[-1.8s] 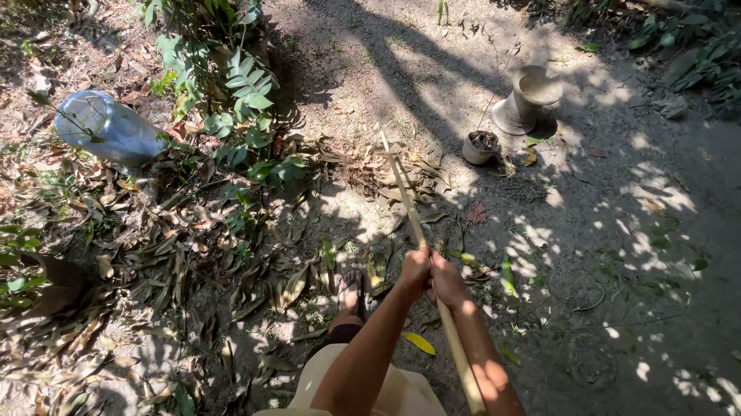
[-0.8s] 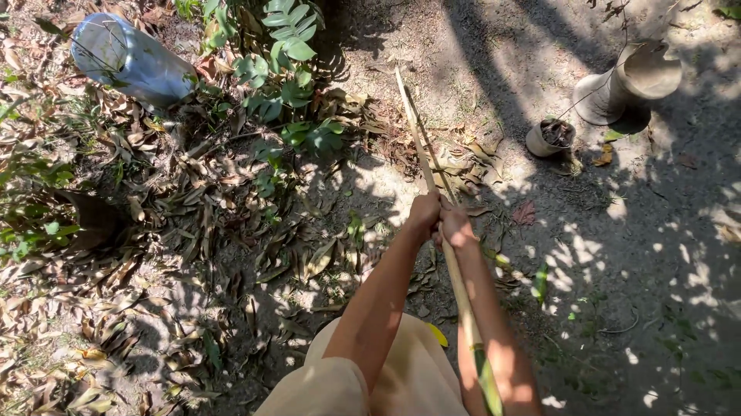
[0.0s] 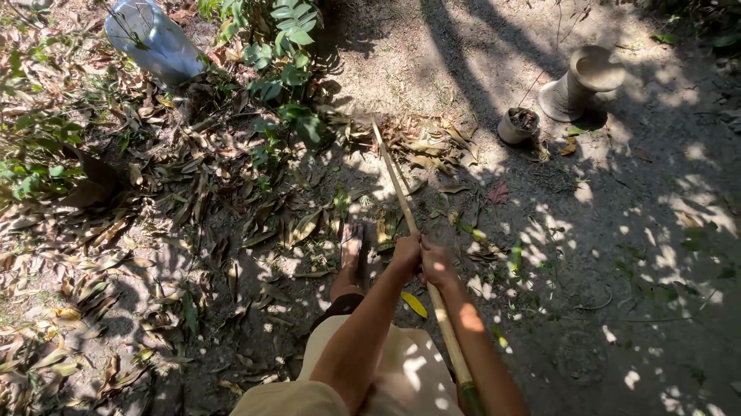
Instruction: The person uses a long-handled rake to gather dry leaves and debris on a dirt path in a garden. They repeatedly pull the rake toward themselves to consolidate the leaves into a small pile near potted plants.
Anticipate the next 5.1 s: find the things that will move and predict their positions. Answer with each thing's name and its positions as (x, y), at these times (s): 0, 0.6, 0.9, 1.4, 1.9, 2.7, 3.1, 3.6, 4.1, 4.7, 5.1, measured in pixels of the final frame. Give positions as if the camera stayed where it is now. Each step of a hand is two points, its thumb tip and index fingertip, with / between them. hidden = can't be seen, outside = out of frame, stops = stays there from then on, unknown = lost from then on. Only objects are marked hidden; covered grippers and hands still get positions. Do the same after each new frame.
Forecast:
long bamboo-handled rake: (406, 211) (409, 153) (372, 108) (344, 71) (351, 102) (362, 191) (363, 238) (339, 246) (270, 194) (261, 168) (243, 120)
left hand: (414, 234)/(431, 246) (422, 177)/(436, 195) (380, 129)/(396, 142) (356, 99)/(370, 107) (364, 134)/(375, 142) (377, 213)/(386, 222) (383, 264)/(390, 272) (360, 271)/(375, 287) (293, 212)/(313, 227) (275, 186)/(292, 197) (261, 135)/(272, 153)
right hand: (424, 240)/(418, 243) (419, 174)/(412, 175) (383, 131)/(383, 130) (357, 94)/(356, 90) (359, 127)/(360, 122) (367, 216)/(373, 215) (380, 285)/(380, 269) (363, 300)/(360, 279) (297, 235)/(290, 218) (279, 202)/(275, 191) (250, 144)/(252, 137)

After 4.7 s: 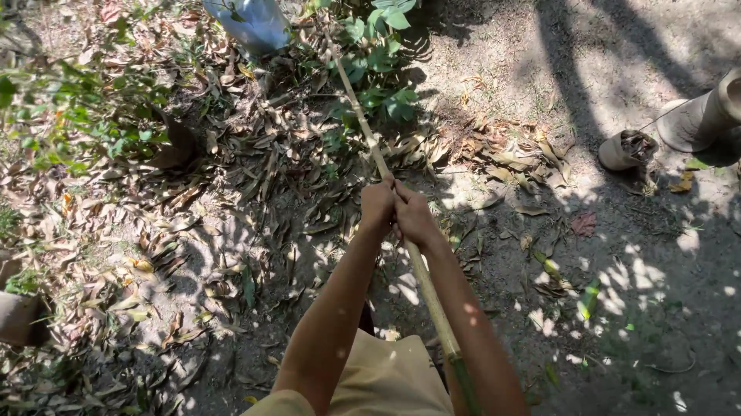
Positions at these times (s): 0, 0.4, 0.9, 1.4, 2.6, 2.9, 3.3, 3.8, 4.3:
long bamboo-handled rake: (377, 156) (363, 102) (356, 110) (359, 164) (387, 186) (361, 201) (353, 182) (354, 130) (361, 124)
left hand: (386, 177)/(400, 191) (374, 120)/(380, 140) (371, 134)/(371, 144) (367, 184)/(374, 194) (397, 207)/(413, 226) (374, 219)/(384, 233) (362, 201)/(374, 217) (363, 149)/(375, 166) (368, 139)/(379, 155)
right hand: (392, 195)/(386, 182) (370, 129)/(370, 122) (365, 144)/(365, 139) (363, 198)/(364, 191) (390, 242)/(380, 241) (368, 247)/(366, 231) (360, 221)/(359, 209) (358, 161)/(359, 153) (367, 150)/(367, 143)

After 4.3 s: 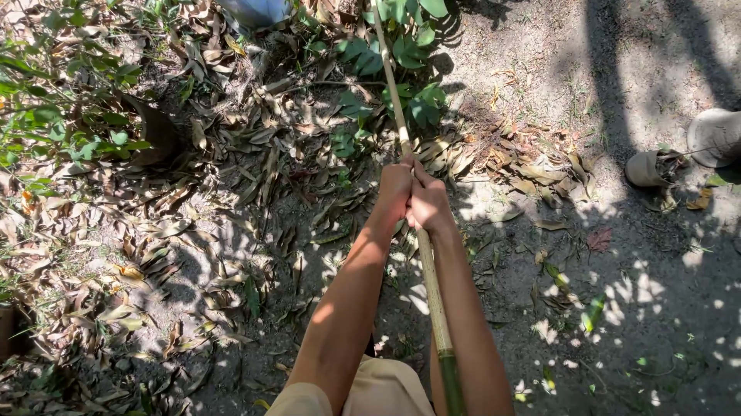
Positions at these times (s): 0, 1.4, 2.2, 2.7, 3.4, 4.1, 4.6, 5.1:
long bamboo-handled rake: (404, 138) (407, 306) (404, 245) (401, 321) (346, 305) (327, 258) (353, 342) (338, 317)
left hand: (409, 153)/(420, 170) (420, 318)/(427, 323) (416, 253)/(430, 268) (414, 329)/(427, 347) (369, 321)/(386, 329) (353, 272)/(365, 278) (374, 361)/(383, 363) (363, 342)/(377, 346)
right hand: (416, 177)/(412, 163) (423, 367)/(416, 341) (421, 291)/(413, 278) (419, 378)/(409, 364) (370, 359)/(360, 349) (348, 305)/(340, 315) (378, 387)/(367, 392) (369, 365)/(358, 367)

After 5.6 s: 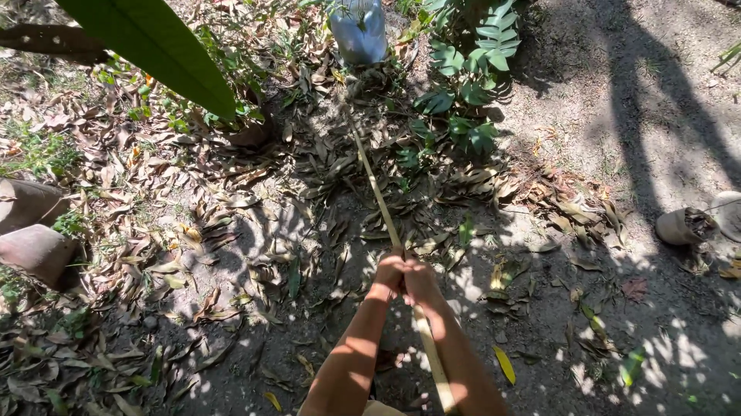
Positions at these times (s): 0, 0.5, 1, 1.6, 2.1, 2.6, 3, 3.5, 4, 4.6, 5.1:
long bamboo-handled rake: (389, 223) (390, 274) (405, 302) (426, 235) (415, 238) (416, 299) (426, 296) (430, 226) (411, 260) (427, 353) (409, 361)
left hand: (417, 269)/(409, 271) (411, 296)/(410, 306) (417, 325)/(427, 336) (436, 260)/(438, 275) (423, 278)/(422, 281) (426, 330)/(429, 340) (435, 323)/(450, 342) (443, 263)/(438, 270) (433, 292)/(429, 300) (436, 381)/(445, 391) (428, 391)/(441, 403)
right hand: (407, 258)/(395, 265) (408, 322)/(401, 317) (427, 367)/(413, 353) (432, 280)/(426, 271) (425, 279)/(417, 270) (430, 360)/(421, 343) (439, 354)/(430, 338) (439, 267)/(433, 257) (427, 299)/(423, 289) outside/(439, 404) outside

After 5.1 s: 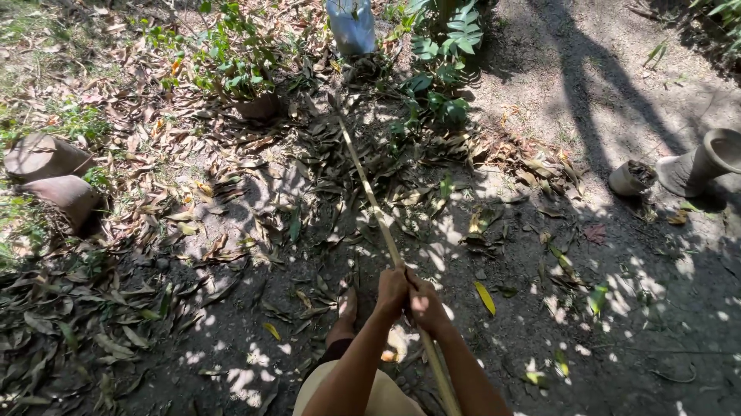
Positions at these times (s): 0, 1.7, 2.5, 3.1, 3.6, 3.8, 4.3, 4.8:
long bamboo-handled rake: (387, 237) (361, 210) (376, 185) (372, 170) (374, 212) (381, 238) (379, 264) (332, 210)
left hand: (404, 267)/(416, 281) (379, 233)/(388, 247) (391, 212)/(398, 223) (388, 195)/(388, 203) (387, 236)/(395, 248) (393, 258)/(402, 273) (396, 290)/(407, 305) (349, 232)/(356, 245)
right hand: (405, 292)/(398, 280) (383, 248)/(378, 237) (392, 219)/(381, 216) (367, 191)/(369, 177) (391, 250)/(385, 248) (397, 270)/(390, 264) (400, 312)/(389, 298) (349, 243)/(346, 238)

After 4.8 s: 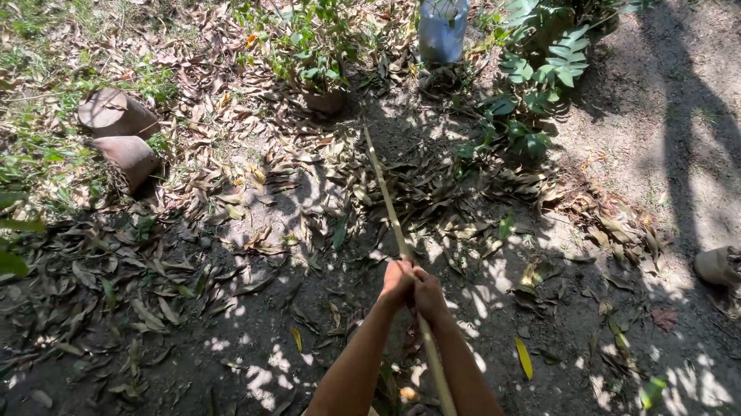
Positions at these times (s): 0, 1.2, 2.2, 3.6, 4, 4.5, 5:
long bamboo-handled rake: (398, 235) (374, 239) (423, 285) (426, 285) (427, 325) (378, 279) (319, 243)
left hand: (411, 261)/(413, 274) (394, 265)/(395, 271) (430, 302)/(445, 314) (438, 313)/(444, 323) (438, 351)/(445, 363) (388, 299)/(403, 306) (332, 257)/(352, 267)
right hand: (409, 272)/(405, 265) (383, 270)/(378, 271) (440, 328)/(434, 314) (435, 327)/(433, 318) (437, 366)/(432, 352) (393, 326)/(388, 312) (330, 277)/(327, 272)

